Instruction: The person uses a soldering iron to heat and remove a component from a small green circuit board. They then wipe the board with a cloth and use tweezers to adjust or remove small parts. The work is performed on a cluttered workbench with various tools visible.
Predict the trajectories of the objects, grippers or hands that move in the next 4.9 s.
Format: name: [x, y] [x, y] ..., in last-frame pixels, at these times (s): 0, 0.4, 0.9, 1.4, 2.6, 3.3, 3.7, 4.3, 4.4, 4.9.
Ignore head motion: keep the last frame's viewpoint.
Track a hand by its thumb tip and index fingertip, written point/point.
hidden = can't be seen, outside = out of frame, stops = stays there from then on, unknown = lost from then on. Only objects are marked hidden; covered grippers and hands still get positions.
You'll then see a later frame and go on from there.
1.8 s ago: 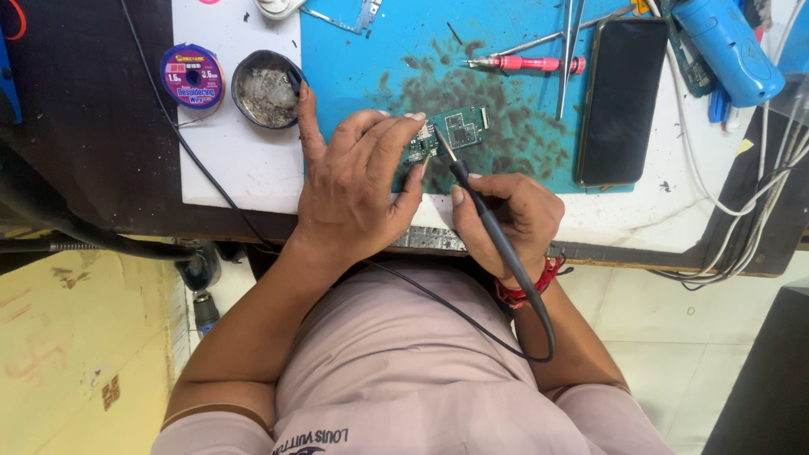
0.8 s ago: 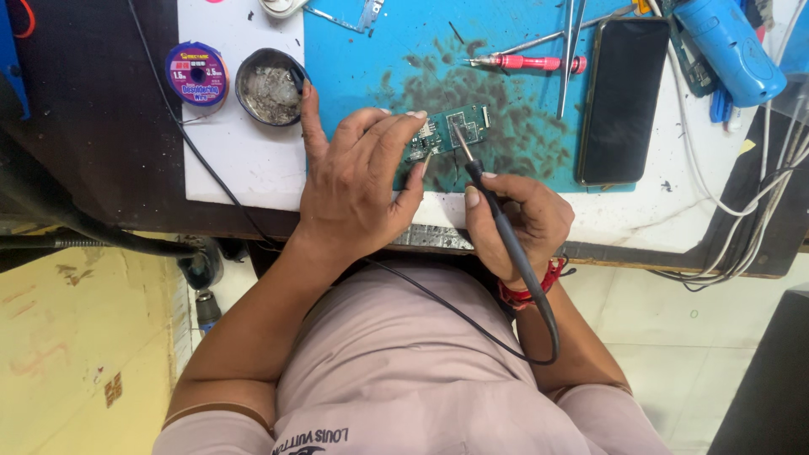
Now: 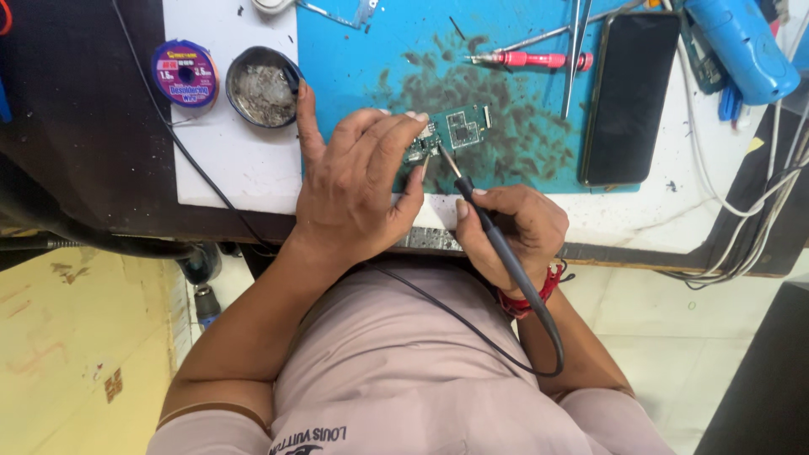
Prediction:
left hand: [420, 171]/[418, 115] [419, 170]/[417, 117] [417, 175]/[420, 124] [397, 161]/[393, 122] [429, 183]/[425, 121] stops
right hand: [464, 202]/[481, 198] [463, 203]/[480, 198] [477, 200]/[496, 190] [480, 195]/[500, 182] [468, 198]/[484, 194] stops

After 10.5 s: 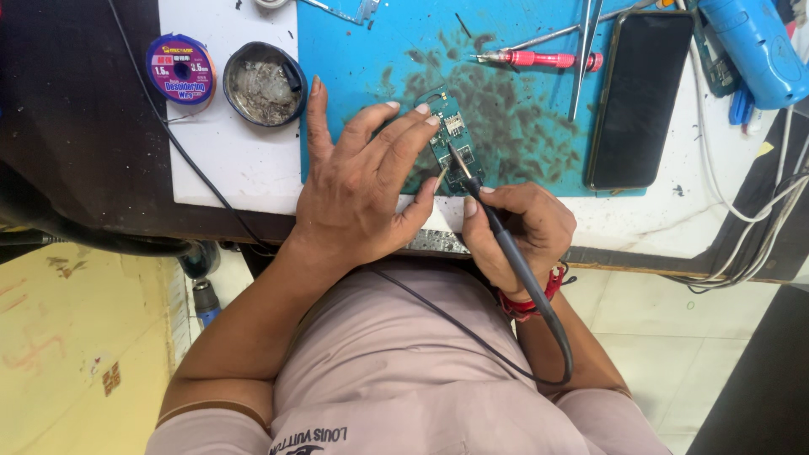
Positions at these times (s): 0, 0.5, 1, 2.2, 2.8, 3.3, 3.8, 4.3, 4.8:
black soldering iron: [501, 234] [501, 234] [503, 233] [502, 233] [514, 232] [536, 234] [510, 238] [498, 236] [492, 230]
right hand: [473, 199]/[489, 196] [473, 199]/[490, 196] [474, 196]/[492, 195] [474, 198]/[490, 194] [487, 199]/[507, 189] [514, 201]/[538, 190] [483, 200]/[500, 193] [468, 202]/[486, 197] [460, 196]/[478, 192]

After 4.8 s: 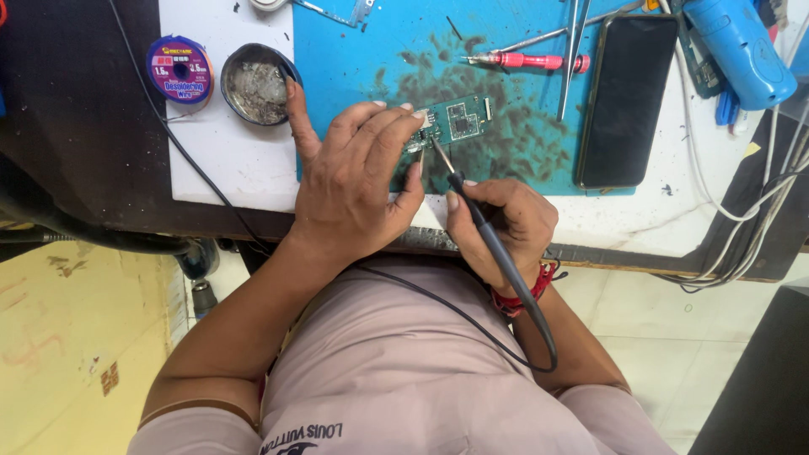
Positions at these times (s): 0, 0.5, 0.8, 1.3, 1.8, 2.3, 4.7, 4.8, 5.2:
small green circuit board: [442, 124] [442, 123] [442, 122] [444, 122] [442, 121] [443, 122] hidden hidden [448, 150]
left hand: [417, 165]/[417, 117] [418, 164]/[418, 114] [418, 162]/[416, 113] [418, 161]/[417, 114] [419, 161]/[416, 114] [419, 162]/[416, 114] [383, 268]/[368, 257] [398, 231]/[387, 196] [418, 181]/[402, 117]

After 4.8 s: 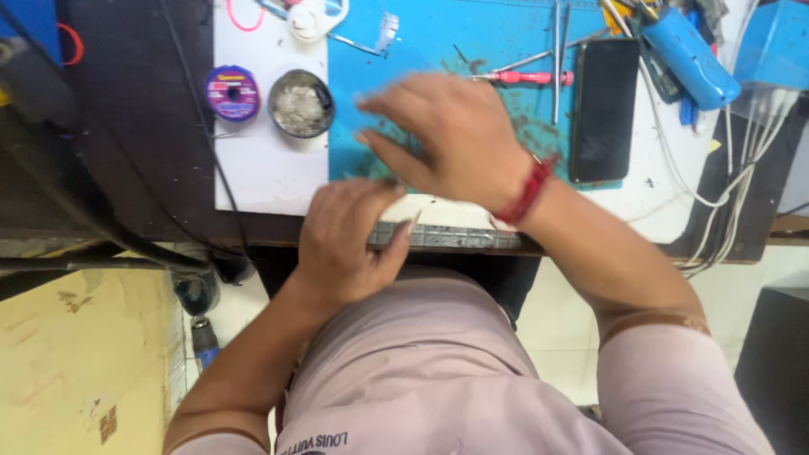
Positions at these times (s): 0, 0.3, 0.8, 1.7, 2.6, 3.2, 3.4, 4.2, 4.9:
stained gray cloth: [710, 20] hidden hidden hidden [435, 150] [441, 152] [436, 152] [445, 195] [472, 246]
left hand: [406, 223]/[398, 187] [422, 180]/[408, 122] [417, 181]/[413, 125] [413, 179]/[416, 152] [413, 178]/[416, 151] [415, 177]/[418, 150] [413, 176]/[416, 149] [412, 179]/[414, 150] [437, 257]/[439, 247]
right hand: [369, 139]/[369, 110] [649, 87]/[650, 72] unknown

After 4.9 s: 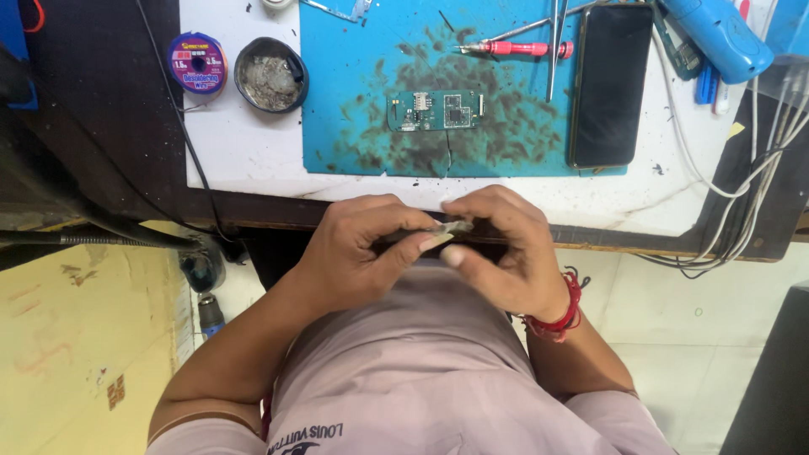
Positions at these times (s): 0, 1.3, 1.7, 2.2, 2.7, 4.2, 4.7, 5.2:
small green circuit board: [437, 110] [417, 109] [417, 107] [415, 108] [416, 106] [423, 108] stops
stained gray cloth: [450, 229] [422, 127] [412, 132] hidden hidden [434, 162] [600, 24] [600, 24]
metal tweezers: [556, 34] [556, 34] [556, 34] [556, 34] [556, 34] [556, 34] [556, 34] [581, 21]
left hand: [427, 241]/[430, 230] [411, 163]/[411, 115] [411, 162]/[409, 114] [410, 164]/[408, 116] [408, 169]/[410, 115] [407, 173]/[412, 116] [407, 170]/[407, 112] [406, 169]/[406, 110]
right hand: [460, 247]/[454, 217] [439, 150]/[429, 131] [439, 151]/[424, 129] [443, 150]/[423, 130] [441, 147]/[425, 126] [448, 174]/[442, 161] [534, 79]/[583, 75] [604, 63]/[613, 60]

